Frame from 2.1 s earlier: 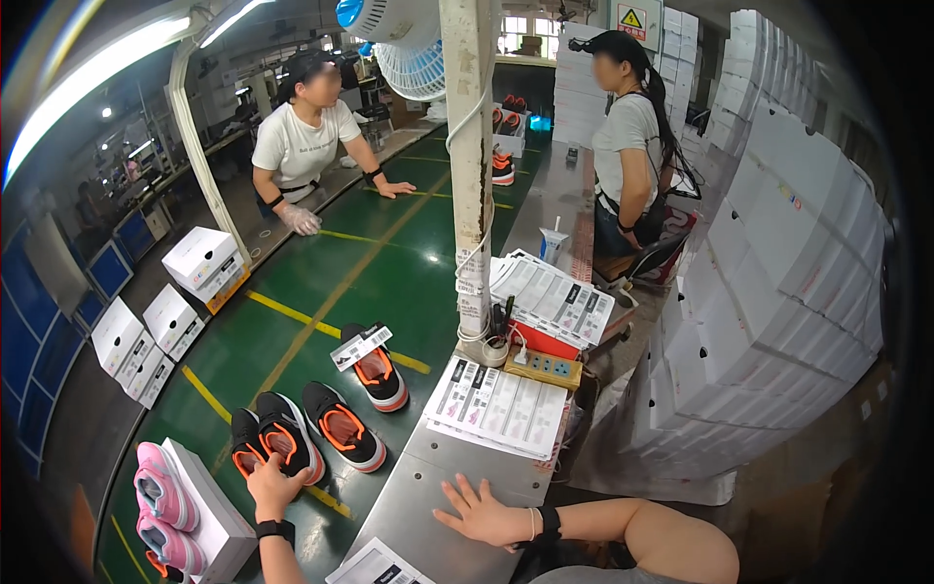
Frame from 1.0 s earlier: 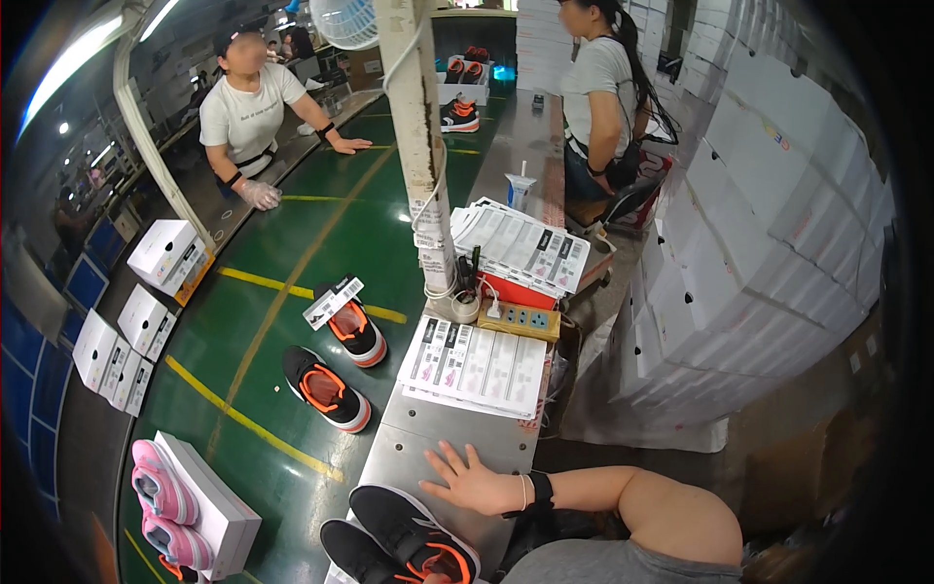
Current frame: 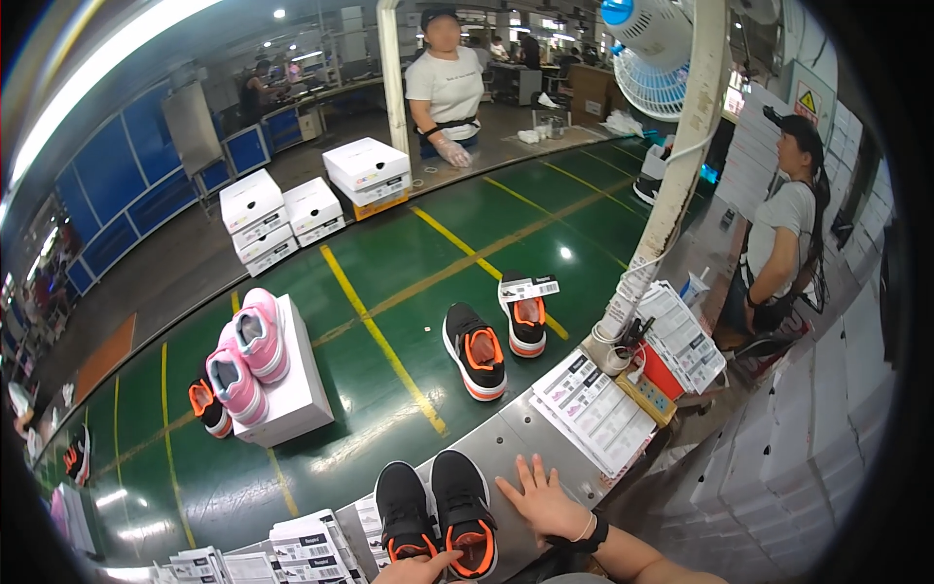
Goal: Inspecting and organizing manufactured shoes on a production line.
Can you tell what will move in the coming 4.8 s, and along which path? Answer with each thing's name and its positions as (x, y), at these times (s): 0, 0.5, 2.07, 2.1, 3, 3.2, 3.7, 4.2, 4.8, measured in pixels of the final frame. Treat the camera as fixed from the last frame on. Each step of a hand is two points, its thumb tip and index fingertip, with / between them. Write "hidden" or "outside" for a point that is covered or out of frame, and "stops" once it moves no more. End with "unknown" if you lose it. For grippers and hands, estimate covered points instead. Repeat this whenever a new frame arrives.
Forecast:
black and orange sneaker: (404, 514) (363, 560) (418, 528) (415, 523) (415, 523) (415, 523) (408, 518) stops
pink sneaker: (235, 380) (235, 380) (235, 380) (235, 380) (235, 380) (187, 369) (227, 366) stops
pink sneaker: (261, 334) (261, 334) (261, 334) (261, 334) (261, 334) (212, 327) (245, 325) stops
white shoe box: (283, 380) (283, 380) (283, 380) (283, 380) (257, 360) (233, 362) (306, 377) stops
left hand: outside/(457, 557) outside (438, 535)/(408, 490) (430, 519)/(408, 483) (328, 368)/(321, 359) (283, 396)/(278, 384) (418, 567)/(398, 524) (420, 552)/(408, 528) (410, 550)/(408, 525)
right hand: (538, 535)/(501, 481) (523, 527)/(503, 473) (483, 537)/(471, 482) (482, 537)/(470, 482) (493, 532)/(477, 484) (481, 539)/(465, 488) (470, 544)/(458, 510) (470, 543)/(463, 516) (462, 542)/(458, 518)

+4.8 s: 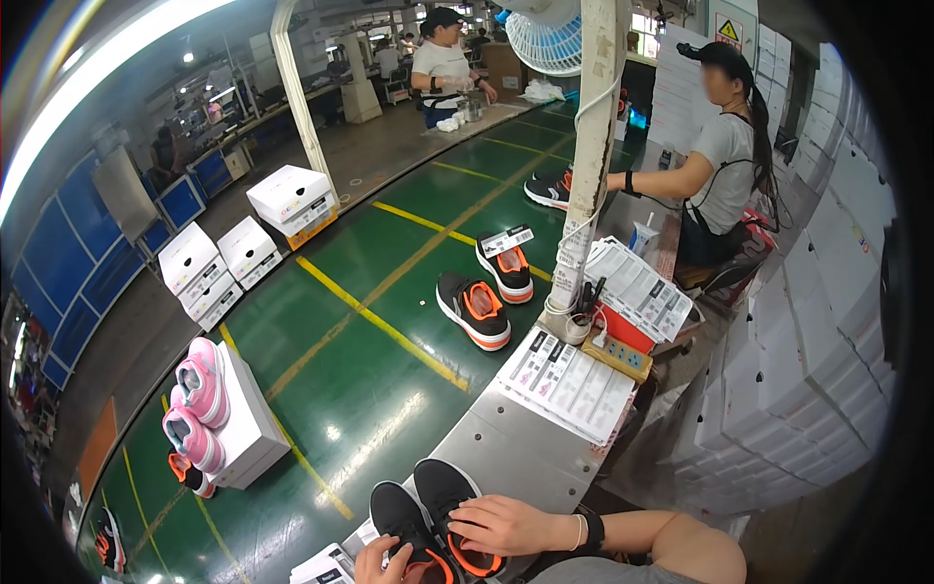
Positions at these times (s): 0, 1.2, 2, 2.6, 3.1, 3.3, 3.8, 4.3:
black and orange sneaker: (409, 533) (409, 545) (435, 547) (360, 540) (399, 523) (393, 515) (363, 422) (382, 395)
black and orange sneaker: (457, 515) (453, 506) (469, 518) (448, 471) (473, 474) (488, 459) (407, 381) (426, 354)
sheet of shoe labels: (444, 572) (444, 572) (444, 572) (444, 572) (444, 572) (444, 572) (444, 572) (453, 537)
left hand: (421, 568)/(409, 545) (383, 494)/(381, 496) (458, 574)/(435, 535) (374, 577)/(313, 529) (458, 542)/(438, 516) (435, 540)/(430, 511) (359, 466)/(347, 447) (421, 568)/(417, 574)
right hand: (467, 549)/(455, 527) (412, 468)/(419, 470) (488, 535)/(451, 506) (473, 486)/(424, 440) (468, 469)/(440, 431) (550, 499)/(519, 474) (427, 405)/(423, 379) (476, 533)/(448, 514)

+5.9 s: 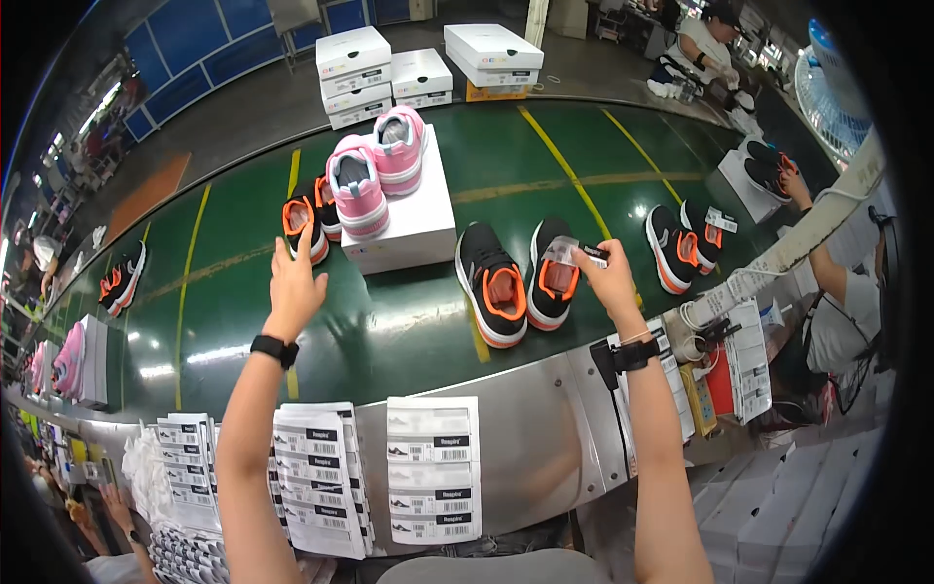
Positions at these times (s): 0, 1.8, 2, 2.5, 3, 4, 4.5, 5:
black and orange sneaker: (304, 229) (231, 289) stops
pink sneaker: (356, 187) (702, 406) (711, 422) (700, 432) (616, 369) (478, 503) (470, 507) (463, 491)
pink sneaker: (398, 149) (732, 347) (748, 362) (735, 380) (668, 283) (554, 489) (559, 497) (542, 488)
white shoe box: (400, 212) (378, 208) (388, 236) (340, 251) (457, 414) (492, 387) stops
barcode label sticker: (578, 254) (646, 234) stops
left hand: (324, 279)/(314, 228) (435, 157)/(403, 155) (409, 249)/(412, 180) (323, 309)/(337, 264) (484, 509)/(501, 474) (481, 493)/(486, 473) (485, 467)/(471, 446) (429, 532)/(458, 460)
right hand: (579, 258)/(596, 253) (739, 412)/(722, 400) (752, 433)/(734, 417) (731, 448)/(738, 432) (673, 390)/(671, 371) (559, 484)/(568, 464) (553, 458)/(550, 447) (556, 524)/(558, 466)

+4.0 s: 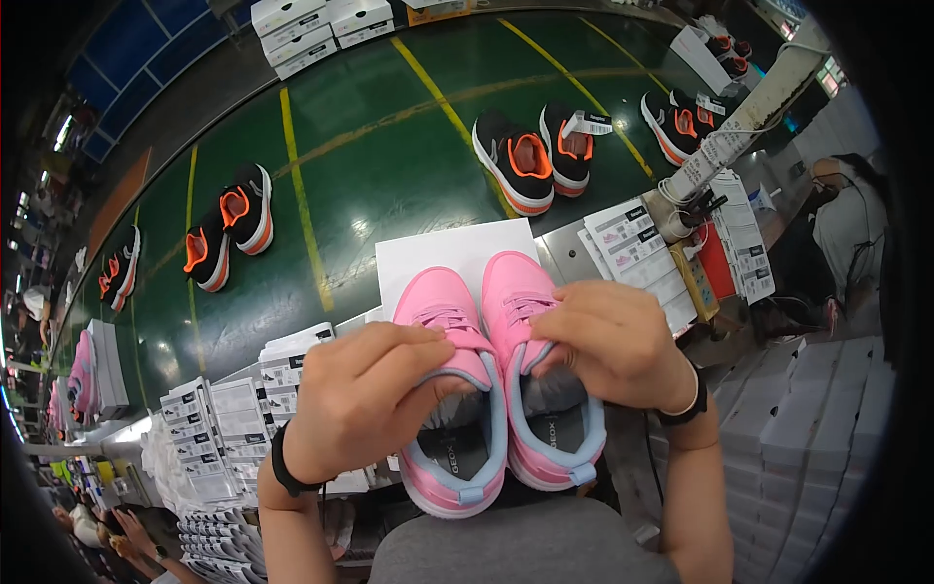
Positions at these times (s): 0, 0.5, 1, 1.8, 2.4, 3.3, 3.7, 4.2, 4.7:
black and orange sneaker: (207, 251) (207, 251) (207, 251) (207, 251) (207, 251) (207, 251) (207, 251) (207, 251) (255, 217)
pink sneaker: (450, 391) (438, 395) (441, 386) (390, 363) (438, 356) (411, 90) (450, 71) (486, 47) (486, 47)
pink sneaker: (540, 368) (544, 374) (531, 373) (560, 354) (536, 351) (481, 70) (529, 51) (573, 33) (573, 33)
white shoe box: (455, 270) (455, 270) (455, 270) (455, 270) (455, 270) (428, 157) (465, 135) (491, 106) (491, 106)
left hand: (453, 380)/(450, 348) (446, 340)/(428, 318) (415, 443)/(426, 347) (440, 278)/(399, 219) (406, 450)/(388, 360) (392, 163)/(368, 132) (457, 201)/(417, 134) (369, 212)/(335, 149) (301, 240)/(265, 194)
right hand: (546, 361)/(549, 332) (526, 322)/(522, 309) (555, 419)/(542, 342) (589, 367)/(623, 287) (561, 418)/(573, 319) (469, 93)/(464, 112) unknown

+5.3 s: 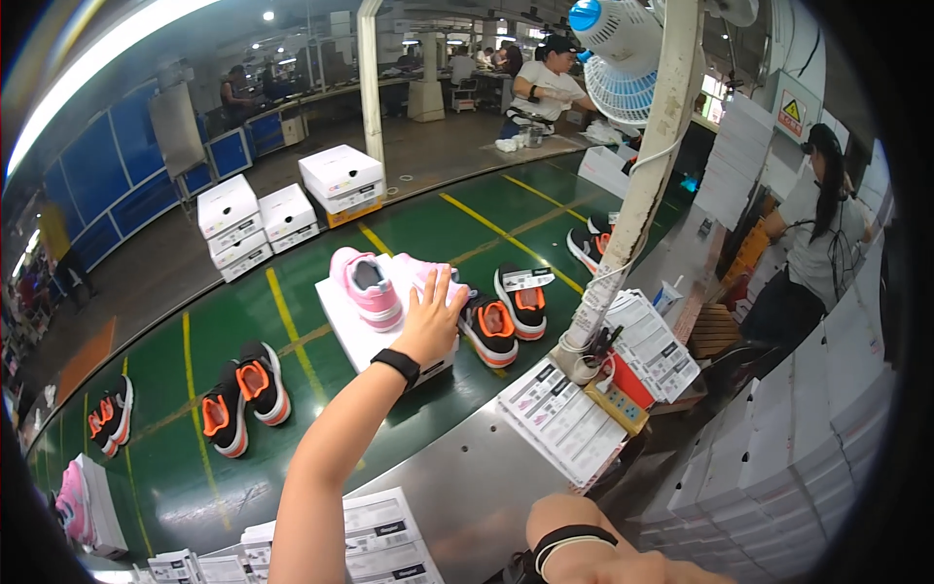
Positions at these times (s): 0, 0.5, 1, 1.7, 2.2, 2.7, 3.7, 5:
black and orange sneaker: (225, 412) (225, 412) (225, 412) (225, 412) (225, 412) (225, 412) (265, 392) (291, 485)
black and orange sneaker: (263, 383) (263, 383) (263, 383) (263, 383) (263, 383) (263, 383) (263, 383) (344, 485)
pink sneaker: (419, 276) (437, 270) (462, 243) (450, 291) stops
left hand: (451, 331)/(463, 287) (464, 312)/(470, 284) (481, 299)/(475, 282) (440, 376)/(437, 329) (356, 513)/(324, 464) unknown

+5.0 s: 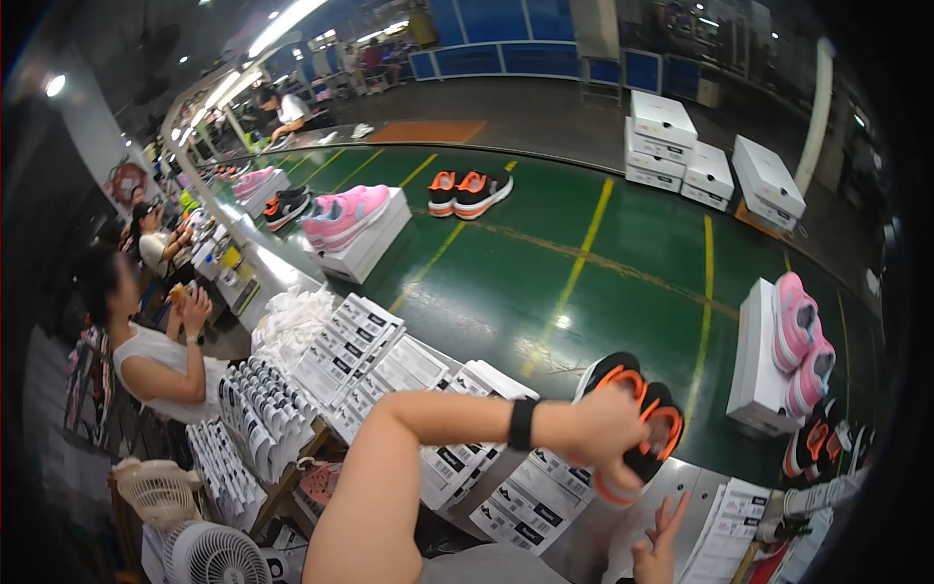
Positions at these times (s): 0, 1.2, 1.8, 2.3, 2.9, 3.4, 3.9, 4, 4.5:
black and orange sneaker: (607, 391) (598, 500) (620, 492) (583, 497) (645, 453) (579, 442) (635, 366) (642, 377) (642, 377)
black and orange sneaker: (647, 438) (633, 523) (661, 511) (617, 525) (686, 511) (649, 495) (674, 391) (683, 402) (683, 402)
left hand: (630, 493)/(624, 441) (578, 523)/(591, 507) (643, 452)/(639, 452) (545, 522)/(581, 506) (577, 508)/(607, 442) (562, 473)/(594, 468) (614, 390)/(616, 360) (578, 423)/(579, 393) (532, 456)/(525, 449)
right hand: (629, 545)/(677, 499) (612, 542)/(631, 535) (672, 467)/(665, 475) (590, 569)/(611, 533) (701, 530)/(717, 493) (681, 474)/(680, 437) (675, 414)/(686, 401) (663, 437)/(679, 425) (483, 534)/(501, 524)

